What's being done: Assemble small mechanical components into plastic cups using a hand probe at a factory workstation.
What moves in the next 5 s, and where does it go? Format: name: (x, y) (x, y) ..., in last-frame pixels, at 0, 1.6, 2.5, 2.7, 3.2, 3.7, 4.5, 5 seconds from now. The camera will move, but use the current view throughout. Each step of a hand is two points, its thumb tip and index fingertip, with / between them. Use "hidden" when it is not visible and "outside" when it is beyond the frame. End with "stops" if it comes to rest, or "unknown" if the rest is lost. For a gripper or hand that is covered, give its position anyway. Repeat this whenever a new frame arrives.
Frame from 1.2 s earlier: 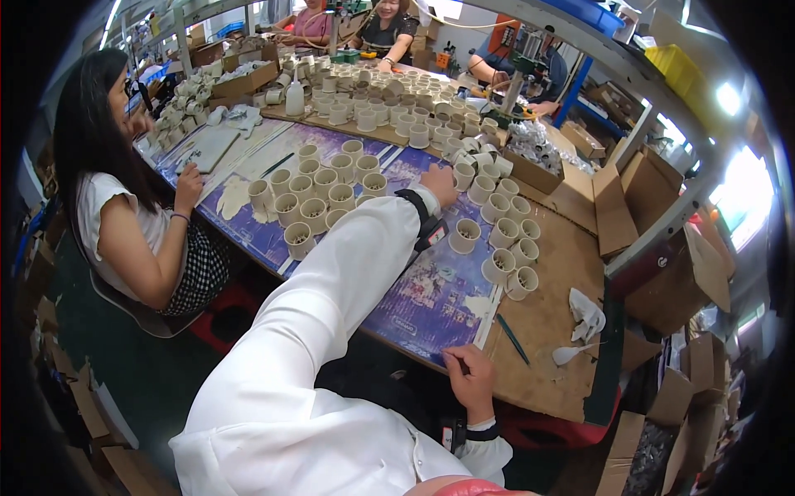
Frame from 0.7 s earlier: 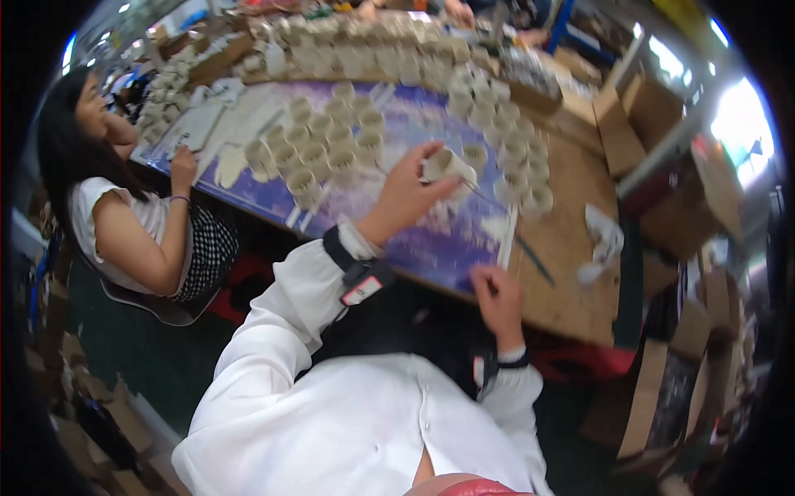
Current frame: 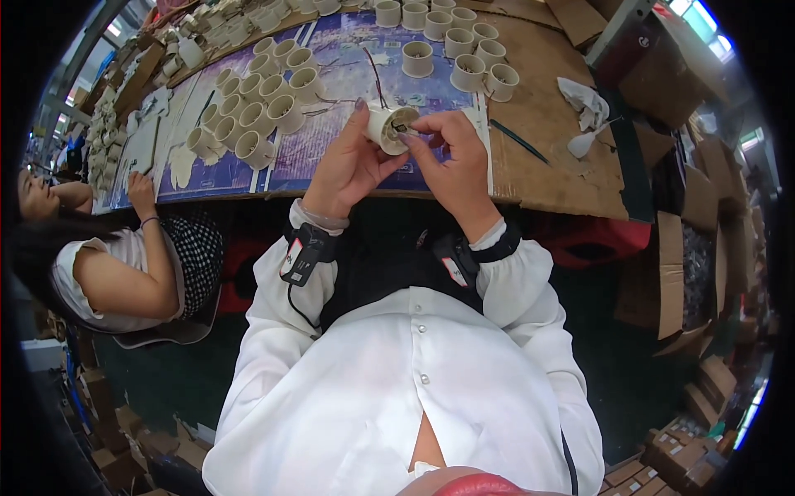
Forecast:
cream plastic cup with wires: (393, 128) (378, 128) (383, 128) (395, 124) (383, 119) (394, 138) (402, 142) (399, 145)
left hand: (356, 105)/(394, 111) (388, 129)/(389, 108) (396, 141)/(392, 111) (375, 116)/(399, 111) (348, 99)/(405, 121) (385, 145)/(393, 113) (394, 148)/(391, 121) (397, 141)/(396, 128)
right hand: (408, 140)/(417, 122) (412, 150)/(411, 138) (420, 145)/(419, 135) (424, 129)/(424, 119) (412, 111)/(414, 103) (435, 144)/(432, 135) (437, 143)/(434, 137) (429, 145)/(430, 141)

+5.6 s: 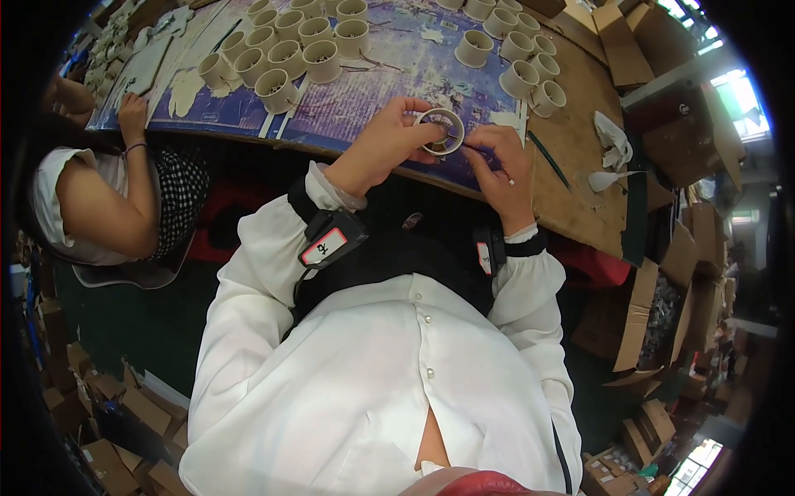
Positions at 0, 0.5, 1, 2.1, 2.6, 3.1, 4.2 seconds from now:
cream plastic cup with wires: (440, 131) (438, 134) (436, 133) (424, 124) (417, 127) (420, 131) (414, 118)
right hand: (470, 148)/(473, 136) (468, 143)/(469, 139) (460, 142)/(462, 140) (458, 141)/(456, 129) (465, 154)/(448, 138) (456, 162)/(441, 146) (493, 154)/(483, 138)

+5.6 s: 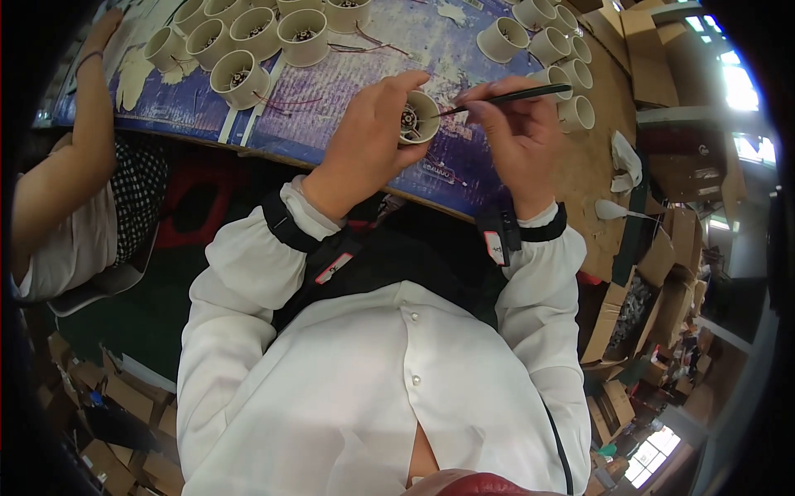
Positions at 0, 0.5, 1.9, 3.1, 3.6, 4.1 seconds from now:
dark teal tweezers: (503, 99) (472, 99) (476, 104) (474, 108) (473, 108) (466, 110)
right hand: (479, 106)/(491, 86) (444, 117)/(453, 95) (447, 117)/(457, 97) (444, 120)/(452, 103) (445, 122)/(450, 103) (440, 125)/(446, 105)

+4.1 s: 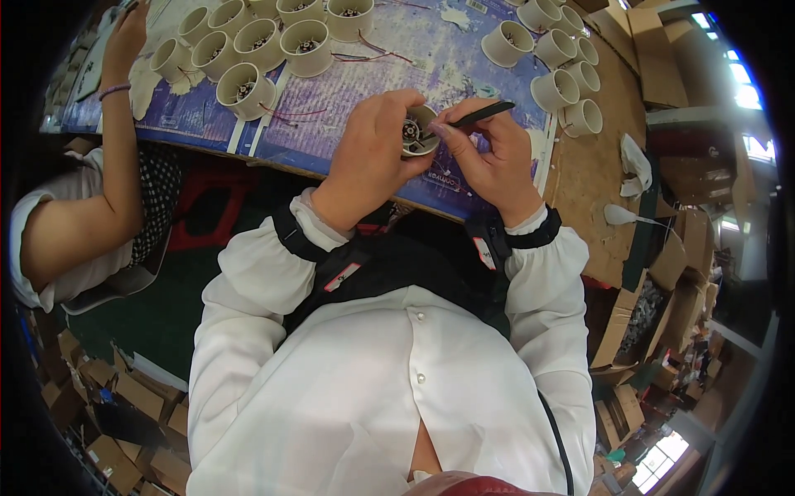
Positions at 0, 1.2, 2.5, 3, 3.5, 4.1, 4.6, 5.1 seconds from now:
cream plastic cup with wires: (419, 130) hidden (422, 131) (419, 130) (418, 129) (419, 128) (399, 105) (387, 104)
dark teal tweezers: (470, 119) (469, 124) (476, 119) (471, 121) (474, 118) (474, 113) (516, 127) (518, 133)
right hand: (445, 133)/(450, 114) (439, 134)/(443, 121) (444, 132)/(451, 116) (442, 131)/(446, 116) (445, 129)/(448, 111) (450, 122)/(452, 106) (526, 136)/(523, 123) (526, 145)/(526, 134)

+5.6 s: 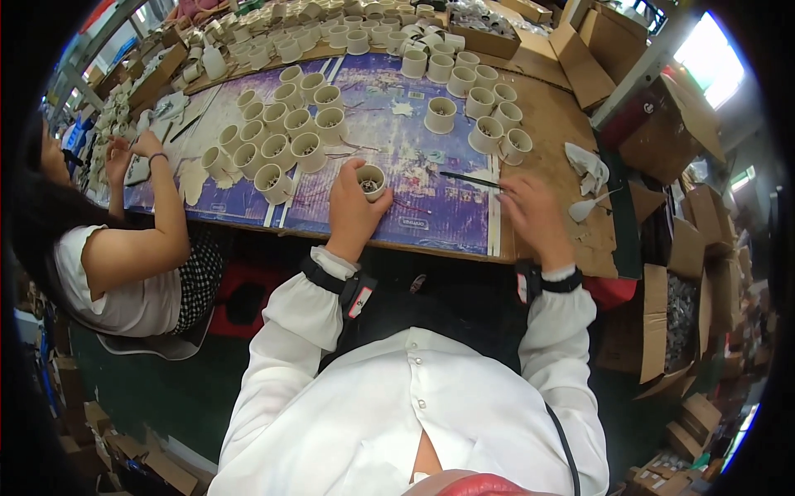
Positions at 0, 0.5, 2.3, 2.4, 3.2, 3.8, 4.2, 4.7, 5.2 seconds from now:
dark teal tweezers: (472, 180) (472, 180) (472, 180) (472, 180) (472, 180) (472, 180) (472, 180) (483, 179) (538, 153)
cream plastic cup with wires: (440, 115) (440, 115) (440, 115) (440, 115) (440, 115) (411, 144) (411, 166) (411, 166) (415, 161)
left hand: (387, 190)/(362, 163) (389, 190)/(363, 163) (394, 199)/(367, 170) (395, 199)/(368, 171) (389, 192)/(363, 165) (392, 194)/(365, 165) (390, 196)/(362, 168) (388, 206)/(351, 160) (421, 174)/(408, 136)
right hand: (506, 196)/(507, 184) (538, 214)/(537, 212) (540, 224)/(540, 223) (541, 226)/(541, 224) (503, 169)/(508, 153) (414, 148)/(405, 124) (461, 150)/(464, 142) (505, 186)/(496, 178) (531, 161)/(532, 147)

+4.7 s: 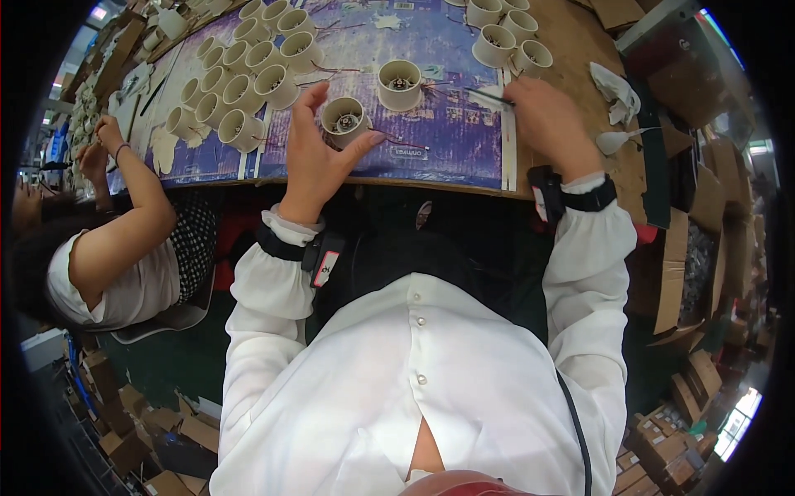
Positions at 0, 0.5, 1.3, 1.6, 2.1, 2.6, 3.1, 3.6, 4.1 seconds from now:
dark teal tweezers: (493, 98) (569, 70) (456, 116) (430, 115) (412, 64) (425, 100) (420, 131) (426, 126) (421, 124)
cream plastic cup with wires: (400, 86) (406, 79) (374, 99) (353, 103) (340, 93) (333, 95) (339, 105) (350, 111) (346, 107)
left hand: (376, 135)/(325, 87) (416, 94)/(394, 51) (396, 118)/(375, 60) (378, 122)/(342, 68) (306, 75)/(353, 72) (319, 92)/(341, 70) (329, 110)/(350, 71) (353, 135)/(344, 77) (339, 113)/(344, 76)
right hand: (520, 107)/(510, 97) (556, 79)/(557, 62) (432, 113)/(433, 105) (413, 107)/(412, 99) (379, 61)/(372, 45) (393, 98)/(389, 84) (407, 124)/(406, 123) (397, 128)/(401, 117) (392, 123)/(397, 112)

